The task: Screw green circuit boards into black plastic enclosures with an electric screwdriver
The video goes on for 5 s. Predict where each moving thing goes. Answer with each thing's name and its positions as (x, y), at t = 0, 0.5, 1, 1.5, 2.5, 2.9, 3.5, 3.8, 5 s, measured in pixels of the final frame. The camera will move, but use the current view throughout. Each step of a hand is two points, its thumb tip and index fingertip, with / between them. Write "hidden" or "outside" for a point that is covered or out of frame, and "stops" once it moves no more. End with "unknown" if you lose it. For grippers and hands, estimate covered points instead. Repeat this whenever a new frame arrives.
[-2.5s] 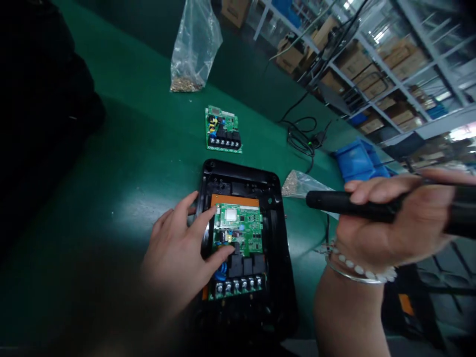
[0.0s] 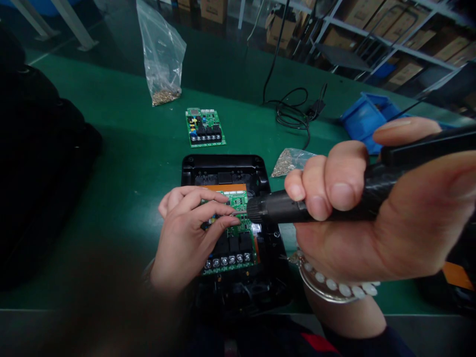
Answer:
black electric screwdriver: (376, 188) (369, 187) (366, 191) (344, 163) (295, 143) (289, 138) (363, 166) (354, 165) hidden
left hand: (233, 214)/(234, 216) (230, 216)/(234, 218) (234, 217)/(237, 218) (225, 216)/(205, 176) (216, 214)/(199, 183) (216, 214)/(199, 184) (219, 213)/(203, 185) (220, 213)/(204, 186) (249, 250)/(252, 245)

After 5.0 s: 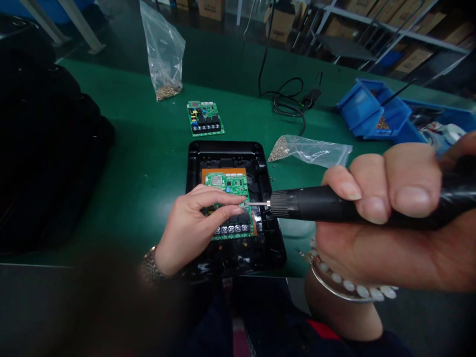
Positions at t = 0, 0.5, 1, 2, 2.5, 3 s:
black electric screwdriver: hidden hidden hidden (100, 282) (44, 307) hidden
left hand: (241, 208)/(244, 203) (217, 228)/(222, 223) (203, 237)/(207, 233) (214, 281)/(190, 206) (213, 266)/(189, 206) (213, 269)/(187, 208)

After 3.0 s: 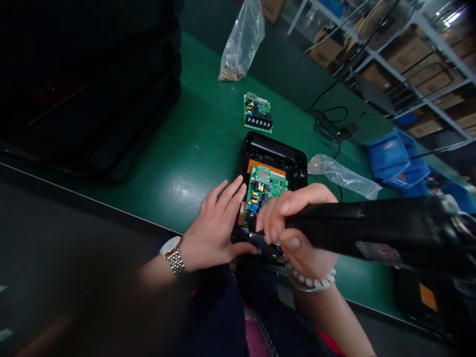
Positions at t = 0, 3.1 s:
black electric screwdriver: (350, 228) (365, 247)
black plastic enclosure: (270, 195) (274, 212)
left hand: (257, 249)/(245, 189) (282, 275)/(312, 265)
right hand: (282, 246)/(297, 216) (334, 236)/(323, 225)

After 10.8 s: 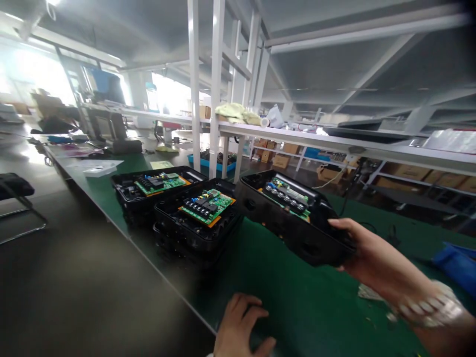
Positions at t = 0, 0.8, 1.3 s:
black plastic enclosure: (294, 213) (208, 197) hidden
green circuit board: (289, 196) (211, 191) hidden
right hand: (315, 215)/(313, 226) (234, 204)/(230, 213) unknown

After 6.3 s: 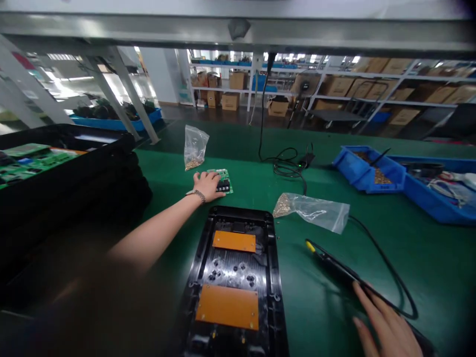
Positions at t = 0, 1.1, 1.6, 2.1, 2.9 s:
black electric screwdriver: (357, 283) (365, 269) (358, 228) (327, 214) (323, 275)
green circuit board: (221, 181) (232, 275) (236, 276) (237, 277) (232, 280)
left hand: (226, 194)/(221, 179) (232, 316)/(234, 284) (236, 315)/(242, 285) (233, 317)/(243, 280) (239, 286)/(238, 268)
right hand: (359, 318)/(358, 286) (353, 274)/(360, 262) (337, 219)/(343, 208) (305, 206)/(309, 205) (331, 240)/(348, 245)

